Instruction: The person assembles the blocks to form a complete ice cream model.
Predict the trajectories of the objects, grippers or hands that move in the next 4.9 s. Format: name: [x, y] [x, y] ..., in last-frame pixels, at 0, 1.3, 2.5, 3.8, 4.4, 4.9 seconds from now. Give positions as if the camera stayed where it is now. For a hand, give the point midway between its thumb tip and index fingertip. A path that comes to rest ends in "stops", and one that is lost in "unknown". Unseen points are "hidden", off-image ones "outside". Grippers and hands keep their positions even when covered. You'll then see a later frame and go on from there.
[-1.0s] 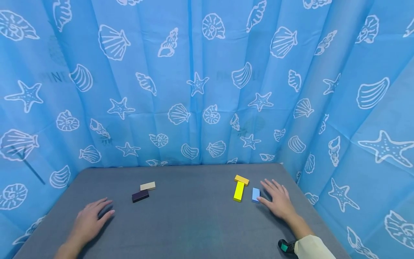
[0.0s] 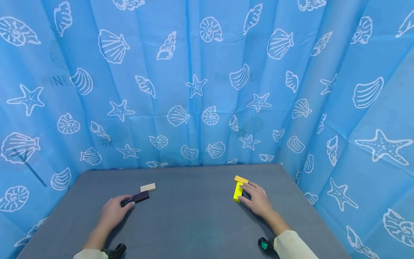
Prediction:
long yellow block: [238, 191] [233, 193] [215, 199] [200, 213] stops
dark purple block: [141, 196] [144, 196] [169, 195] [194, 198] [197, 199] [198, 199]
left hand: [136, 201] [140, 199] [167, 196] [193, 199] [195, 200] [197, 200]
right hand: [243, 192] [236, 195] [217, 202] [202, 216] [202, 219] [207, 214]

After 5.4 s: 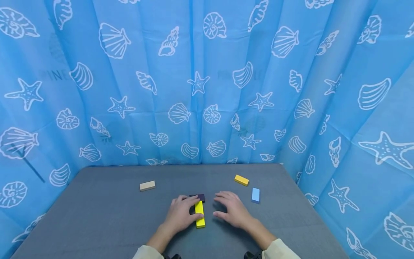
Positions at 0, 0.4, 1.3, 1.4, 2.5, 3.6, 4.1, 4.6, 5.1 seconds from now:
orange block: [242, 180] [242, 180] [242, 180] [241, 180] [233, 181] [213, 185] [204, 189] [197, 191] [197, 192]
right hand: [217, 207] [225, 203] [243, 187] [246, 184] [242, 182] [221, 185] [213, 189] [206, 192] [205, 192]

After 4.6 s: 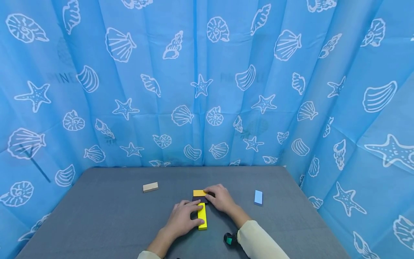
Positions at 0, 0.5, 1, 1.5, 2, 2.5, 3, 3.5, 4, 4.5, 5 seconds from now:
light blue block: [258, 197] [258, 197] [258, 197] [258, 197] [258, 197] [258, 197] [258, 197] [258, 197] [258, 195] [257, 195] [250, 192]
right hand: [209, 193] [208, 194] [208, 194] [208, 194] [211, 193] [226, 190] [242, 187] [255, 191] [261, 195] [260, 196] [253, 193]

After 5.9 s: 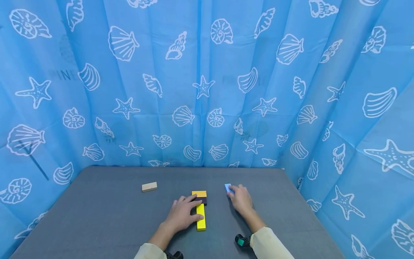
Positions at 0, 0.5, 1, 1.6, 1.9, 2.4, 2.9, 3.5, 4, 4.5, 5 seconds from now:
light blue block: [229, 189] [220, 187] [210, 185] [201, 187] stops
right hand: [232, 190] [225, 190] [216, 188] [208, 187] [205, 189] [206, 192] [205, 196] [204, 201] stops

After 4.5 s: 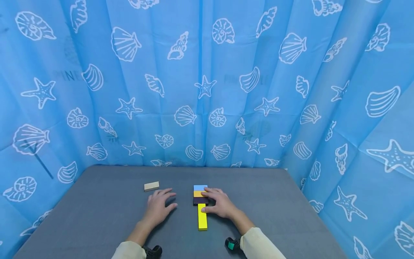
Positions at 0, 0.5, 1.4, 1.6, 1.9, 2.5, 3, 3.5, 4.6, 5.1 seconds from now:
cream wooden block: [151, 186] [151, 186] [154, 185] [157, 185] [164, 184] [176, 184] [184, 184] [188, 183] [194, 182] [195, 181]
left hand: [181, 199] [166, 195] [155, 190] [158, 190] [165, 189] [179, 189] [187, 190] [193, 189] [200, 190] [199, 190]

